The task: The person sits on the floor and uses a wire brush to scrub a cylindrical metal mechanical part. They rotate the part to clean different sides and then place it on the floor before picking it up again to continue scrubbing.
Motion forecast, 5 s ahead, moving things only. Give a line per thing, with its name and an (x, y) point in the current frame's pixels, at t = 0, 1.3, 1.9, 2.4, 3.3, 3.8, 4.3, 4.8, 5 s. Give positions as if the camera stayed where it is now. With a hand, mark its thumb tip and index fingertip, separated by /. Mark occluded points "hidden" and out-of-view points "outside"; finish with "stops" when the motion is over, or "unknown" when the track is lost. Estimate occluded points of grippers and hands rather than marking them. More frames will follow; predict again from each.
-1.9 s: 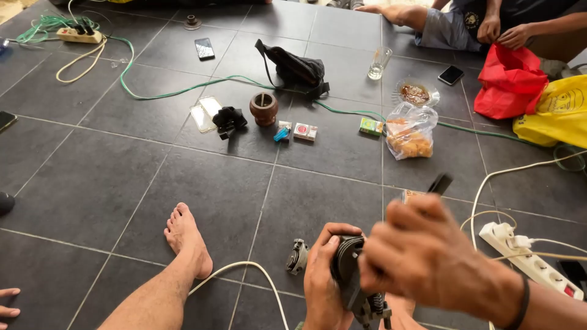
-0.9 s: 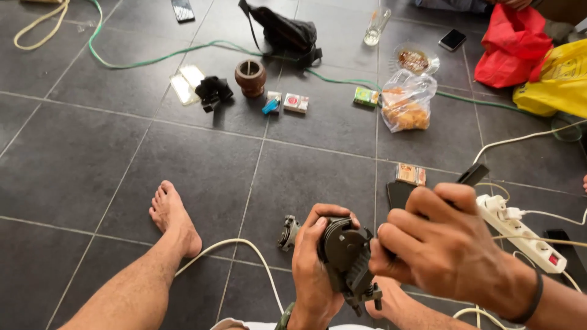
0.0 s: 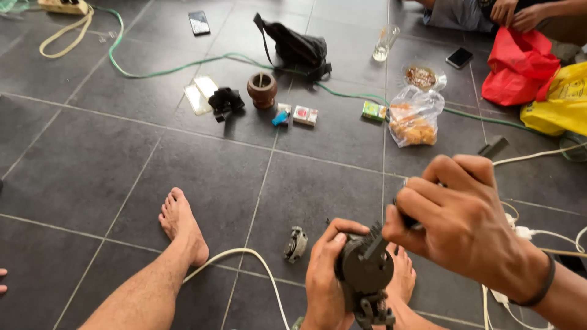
black wire brush: (431, 197) (401, 238) (426, 201) (428, 208) (407, 245) (409, 244) (417, 233) (417, 217) (424, 204)
round metal mechanical part with spring and prongs: (366, 273) (352, 271) (360, 271) (354, 271) (344, 262) stops
left hand: (343, 233)/(366, 238) (341, 234)/(364, 239) (339, 233)/(363, 235) (332, 235)/(359, 236) (327, 231)/(353, 234) (322, 232)/(346, 232) stops
right hand: (391, 197)/(420, 221) (346, 257)/(374, 263) (391, 196)/(417, 227) (387, 202)/(410, 225) (363, 246)/(393, 263) (362, 245)/(394, 262) (382, 219)/(405, 246) (366, 219)/(393, 236) (392, 198)/(415, 225)

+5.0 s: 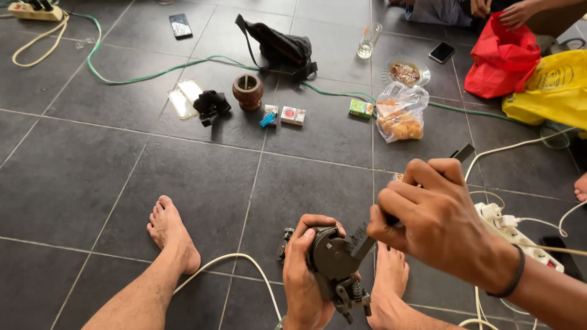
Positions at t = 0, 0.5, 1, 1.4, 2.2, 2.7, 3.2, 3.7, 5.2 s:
black wire brush: (411, 200) (410, 192) (399, 193) (377, 235) (370, 246) (376, 246) (391, 246) (384, 250) (377, 239)
left hand: (311, 229)/(336, 229) (313, 230)/(336, 229) (320, 229)/(341, 229) (330, 231)/(349, 234) (332, 233)/(350, 235) (333, 239)/(353, 241) (326, 236)/(346, 237) (322, 238)/(343, 239) (313, 234)/(335, 234)
right hand: (380, 195)/(404, 221) (378, 189)/(402, 213) (361, 191)/(388, 215) (342, 253)/(365, 256) (332, 273)/(359, 272) (340, 271)/(366, 274) (341, 267)/(373, 268) (340, 285)/(365, 273) (343, 249)/(367, 260)

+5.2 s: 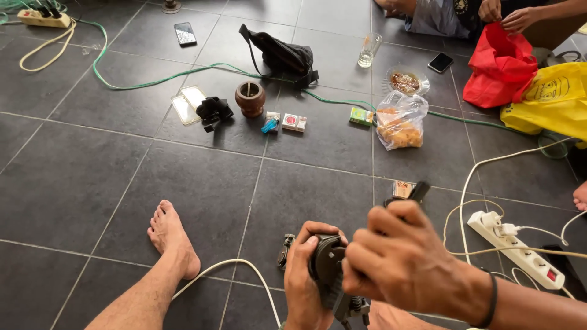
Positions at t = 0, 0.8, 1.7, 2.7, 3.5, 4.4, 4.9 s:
black wire brush: (378, 243) (378, 246) (402, 207) (404, 212) (402, 214) (397, 223) (409, 204)
round metal mechanical part with spring and prongs: (330, 270) (334, 271) (351, 276) stops
left hand: (314, 238)/(336, 238) (320, 238)/(342, 240) (326, 243)/(352, 246) (333, 246)/(354, 249) (332, 245)/(353, 248) (341, 245)/(356, 252) (334, 237)/(355, 243)
right hand: (344, 252)/(367, 264) (339, 258)/(365, 267) (360, 210)/(389, 227) (351, 238)/(378, 232) (347, 237)/(375, 235) (356, 241)/(373, 241) (373, 202)/(399, 222)

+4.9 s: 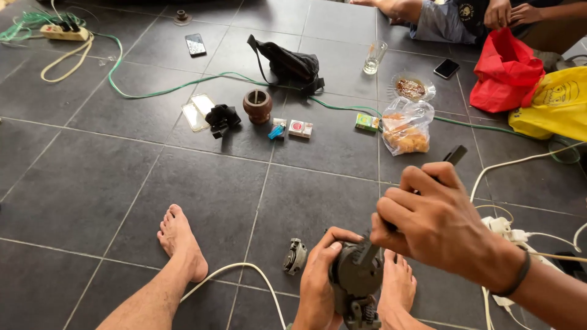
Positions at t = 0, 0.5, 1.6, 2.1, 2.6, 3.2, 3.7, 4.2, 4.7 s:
black wire brush: (411, 205) (406, 208) (436, 223) (445, 234) (469, 280) (425, 286) (402, 300) (394, 307) (409, 292)
round metal mechanical part with spring and prongs: (358, 276) (333, 253) (391, 252) (403, 273) (381, 293) (357, 317) (349, 318) (341, 311) (341, 317)
left hand: (338, 239)/(359, 245) (304, 227)/(322, 217) (369, 236)/(366, 241) (391, 257)/(418, 229) (366, 273)/(393, 262) (337, 298)/(370, 298) (330, 300)/(346, 271) (314, 288)/(336, 274) (321, 299)/(335, 282)
right hand: (376, 204)/(401, 224) (395, 220)/(397, 213) (424, 220)/(420, 236) (429, 233)/(419, 230) (434, 307)/(456, 294) (385, 319)/(410, 299) outside/(394, 320) outside/(386, 323) (358, 323)/(395, 307)

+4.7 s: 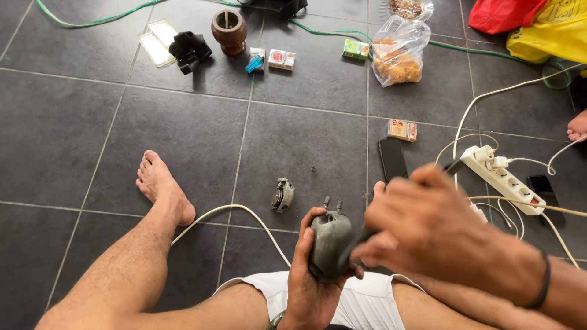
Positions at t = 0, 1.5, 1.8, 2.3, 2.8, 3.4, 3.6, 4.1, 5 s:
black wire brush: (399, 215) (372, 216) (373, 201) (379, 200) (379, 181) (425, 131) (429, 139) (429, 162) (441, 159)
round metal mechanical part with spring and prongs: (330, 244) (321, 243) (314, 239) (312, 210) (305, 169) (264, 148) (256, 153) (275, 161) (310, 168)
left hand: (310, 229)/(324, 213) (303, 233)/(315, 214) (296, 231)/(307, 212) (284, 195)/(303, 176) (270, 159)/(290, 130) (262, 140)/(262, 124) (267, 150)/(263, 141) (285, 158)/(267, 149) (320, 171)/(300, 159)
right hand: (347, 248)/(384, 230) (326, 269)/(362, 236) (327, 249)/(353, 220) (335, 254)/(370, 219) (315, 233)/(369, 203) (380, 160)/(405, 138) (396, 168)/(411, 145) (412, 181)/(415, 172) (426, 172)/(425, 159)

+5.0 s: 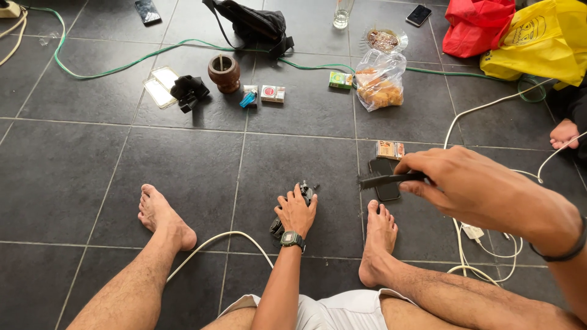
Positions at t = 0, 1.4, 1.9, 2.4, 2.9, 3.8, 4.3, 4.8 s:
black wire brush: (415, 177) (373, 156) (371, 167) (361, 196) (368, 196) (364, 188) (356, 197) (348, 199)
round metal mechanical part with spring and prongs: (305, 193) (295, 205) hidden hidden hidden hidden hidden hidden
gray domed metal mechanical part: (277, 228) (266, 190) (288, 200) (300, 197) (308, 201) (301, 200) (293, 206) (283, 209)
left hand: (315, 196)/(296, 186) (254, 171)/(277, 161) (273, 174)/(302, 158) (287, 170)/(306, 160) (296, 175)/(313, 164) (287, 182)/(306, 147) (278, 183)/(302, 154) (271, 188)/(292, 158)
right hand: (402, 191)/(401, 179) (354, 171)/(359, 163) (355, 183)/(356, 160) (356, 208)/(345, 202) (361, 214)/(349, 201) (370, 211)/(342, 185) (364, 217)/(341, 197) (359, 216)/(333, 197)

